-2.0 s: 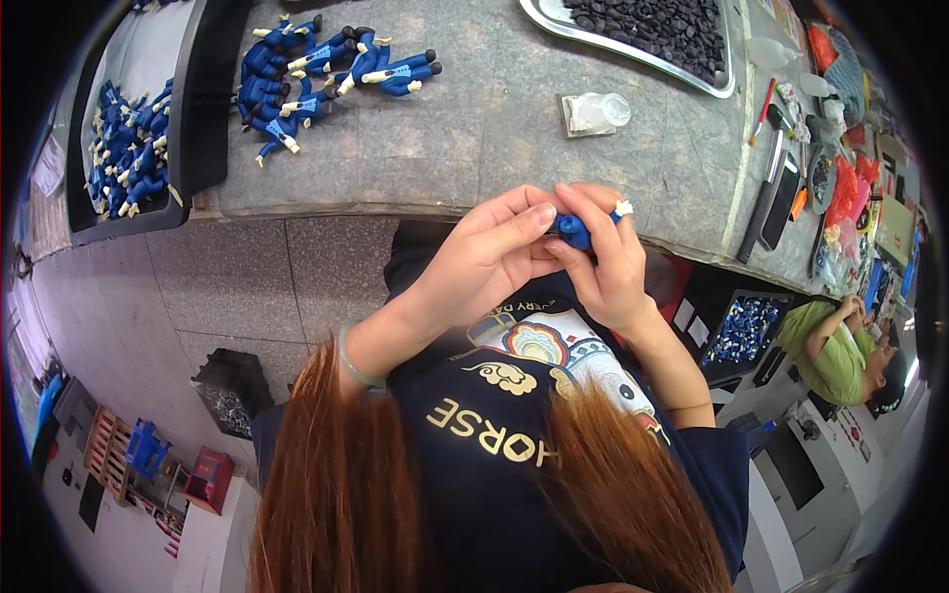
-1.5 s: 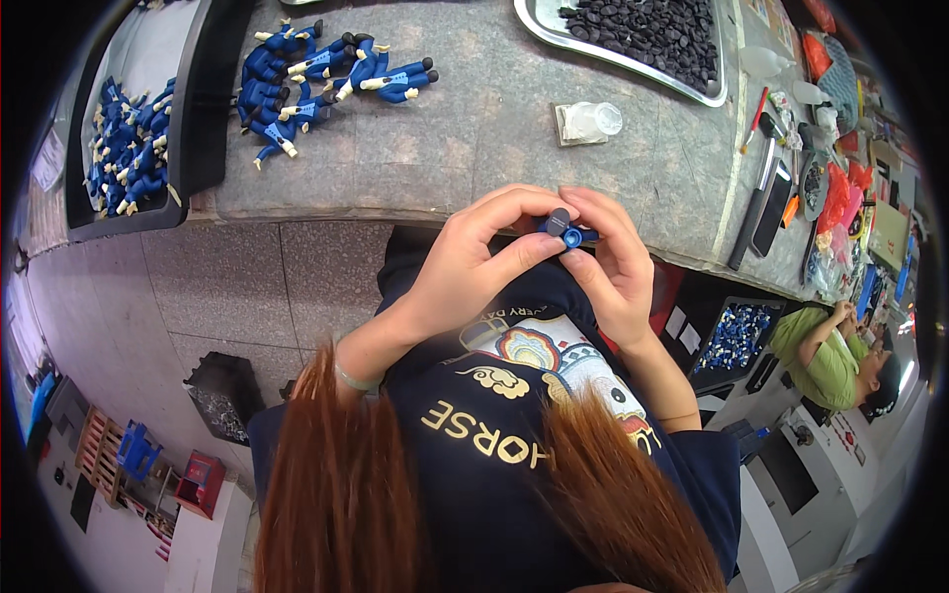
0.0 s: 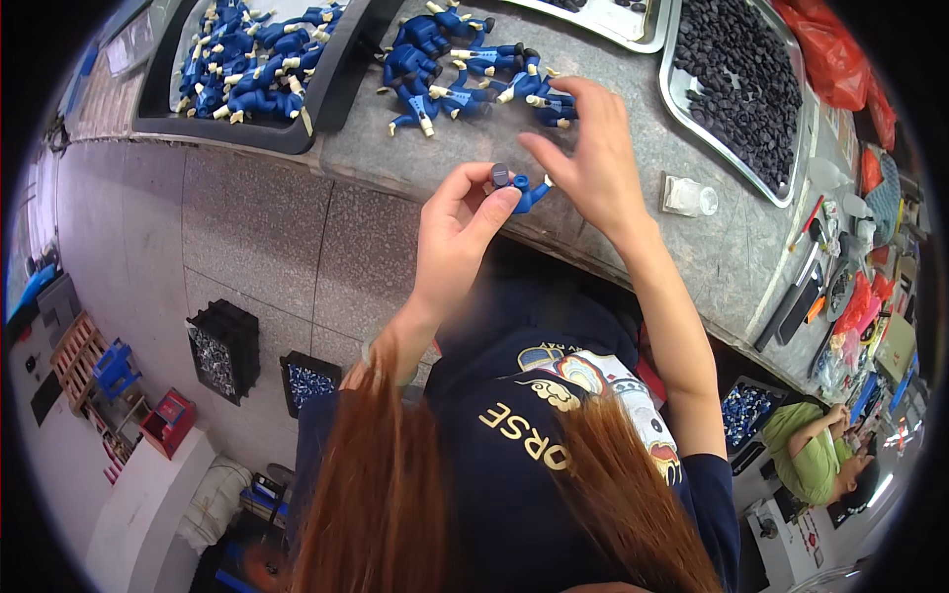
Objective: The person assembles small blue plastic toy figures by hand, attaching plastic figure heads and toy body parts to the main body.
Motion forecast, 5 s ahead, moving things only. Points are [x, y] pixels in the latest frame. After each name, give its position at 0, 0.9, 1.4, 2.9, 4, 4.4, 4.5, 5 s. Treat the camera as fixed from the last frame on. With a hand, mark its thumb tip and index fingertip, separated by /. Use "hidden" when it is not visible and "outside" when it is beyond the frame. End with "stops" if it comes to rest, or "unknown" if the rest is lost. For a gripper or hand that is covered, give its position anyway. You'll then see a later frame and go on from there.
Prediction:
blue-suited headless toy figure: [522, 194] [556, 207] [560, 221] [579, 264] [606, 276] [617, 289] [622, 293] [621, 282]
blue-suited headless toy figure: [555, 108] [598, 184] [613, 209] [549, 133] stops
small black toy shoe: [501, 175] [541, 178] [561, 204] [605, 271] [667, 323] [670, 328] [676, 330] [723, 284]
left hand: [504, 191]/[507, 176] [544, 194]/[549, 178] [558, 225]/[566, 203] [584, 274]/[589, 243] [605, 291]/[615, 263] [613, 301]/[620, 275] [617, 306]/[625, 279] [621, 292]/[630, 264]
right hand: [551, 123]/[565, 94] [618, 210]/[619, 154] [613, 237]/[638, 233] [609, 276]/[607, 257] [653, 320]/[679, 324] [665, 334]/[678, 333] [671, 330]/[690, 333] [721, 286]/[737, 276]

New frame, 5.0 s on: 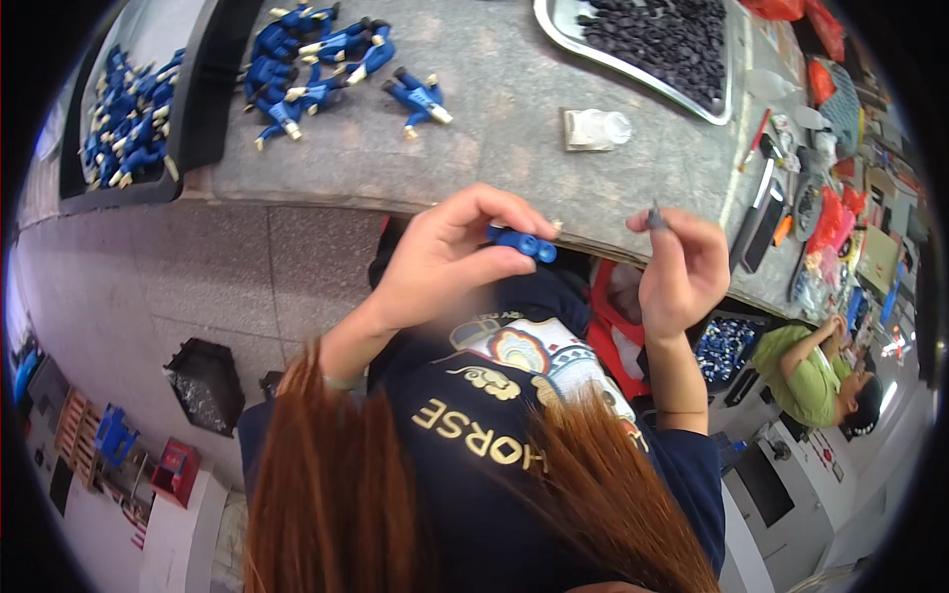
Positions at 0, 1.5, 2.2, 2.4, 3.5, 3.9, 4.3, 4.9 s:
blue-suited headless toy figure: [520, 245] [531, 214] [532, 228] [543, 239] [541, 238] [557, 258] [547, 213] [533, 228]
small black toy shoe: [655, 221] [595, 207] [555, 230] [560, 235] [551, 237] [580, 255] [572, 247] [569, 224]
left hand: [522, 256]/[527, 222] [521, 185]/[535, 183] [527, 184]/[534, 202] [542, 193]/[533, 204] [542, 206]/[526, 208] [561, 262]/[565, 227] [552, 263]/[553, 266] [546, 221]/[557, 206]
right hand: [654, 225]/[671, 209] [617, 197]/[614, 202] [569, 224]/[568, 223] [572, 234]/[570, 232] [561, 234]/[564, 231] [590, 252]/[596, 236] [581, 260]/[585, 239] [581, 221]/[569, 210]

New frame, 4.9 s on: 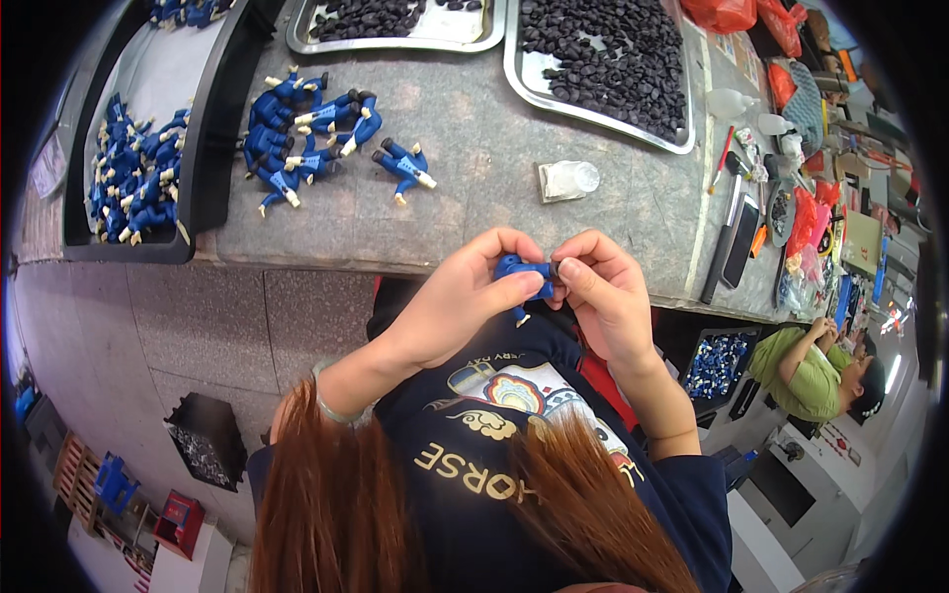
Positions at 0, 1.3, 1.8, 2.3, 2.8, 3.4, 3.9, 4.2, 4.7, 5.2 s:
blue-suited headless toy figure: [522, 279] [450, 199] [439, 201] [429, 203] [460, 195] [477, 176] [481, 177] [481, 177] [521, 213] [536, 235]
small black toy shoe: [555, 271] [464, 178] hidden hidden hidden [490, 150] [495, 149] [497, 151] [553, 198] [571, 220]
small black toy shoe: hidden hidden hidden hidden hidden [612, 183] [601, 177] [609, 178] [574, 227] [572, 241]
left hand: [534, 271]/[542, 256] [447, 211]/[454, 174] [434, 217]/[450, 180] [425, 214]/[438, 174] [453, 195]/[471, 161] [469, 176]/[492, 154] [472, 176]/[496, 152] [471, 177]/[495, 152] [534, 237]/[536, 191] [546, 260]/[551, 210]
right hand: [565, 268]/[553, 258] [561, 54]/[555, 46] [467, 22]/[456, 15] [494, 9]/[485, 3] [645, 169]/[635, 163] [625, 181]/[620, 180] [615, 173]/[610, 175] [625, 173]/[620, 173] [599, 220]/[587, 222] [591, 234]/[582, 243]

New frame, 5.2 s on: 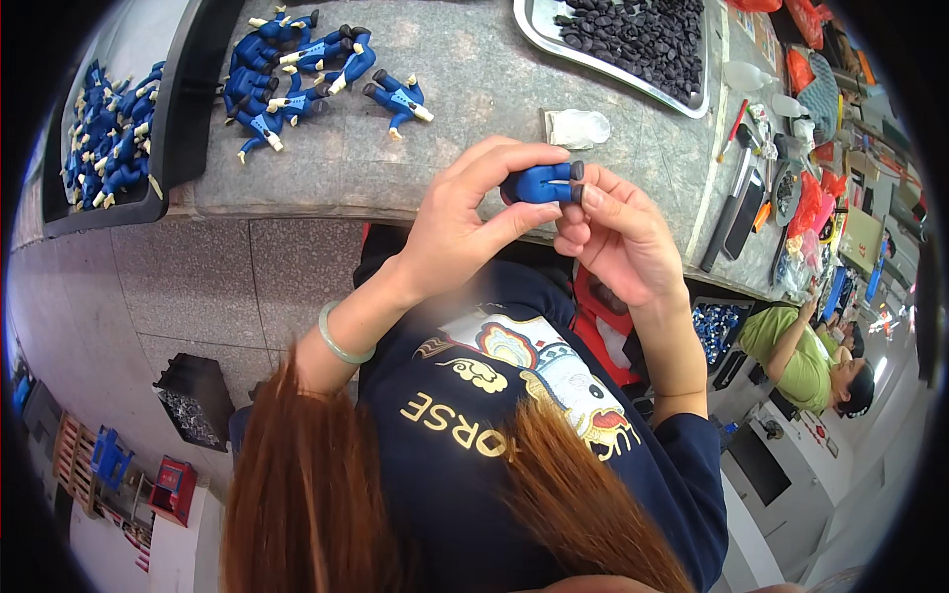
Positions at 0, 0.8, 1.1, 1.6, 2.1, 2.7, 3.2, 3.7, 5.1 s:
blue-suited headless toy figure: [537, 184] [540, 217] [537, 200] [537, 235] [528, 243] [534, 233] [530, 211] [537, 221] [419, 59]
small black toy shoe: [577, 170] [575, 201] [581, 188] [576, 205] [575, 223] [583, 235] hidden hidden hidden
small black toy shoe: [577, 193] [576, 222] [585, 210] [562, 192] [561, 205] [575, 214] [547, 263] [538, 275] hidden
left hand: [546, 210]/[555, 158] [548, 239]/[561, 190] [553, 232]/[562, 176] [517, 183]/[571, 239] [518, 187]/[560, 251] [537, 228]/[544, 176] [549, 275]/[544, 137] [544, 279]/[566, 161] [441, 90]/[430, 57]
right hand: [597, 187]/[587, 196] [587, 206]/[589, 227] [605, 204]/[588, 200] [584, 217]/[580, 199] [575, 239]/[573, 209] [588, 238]/[577, 203] [565, 230]/[557, 217] [556, 245]/[542, 192] [560, 224]/[544, 200]

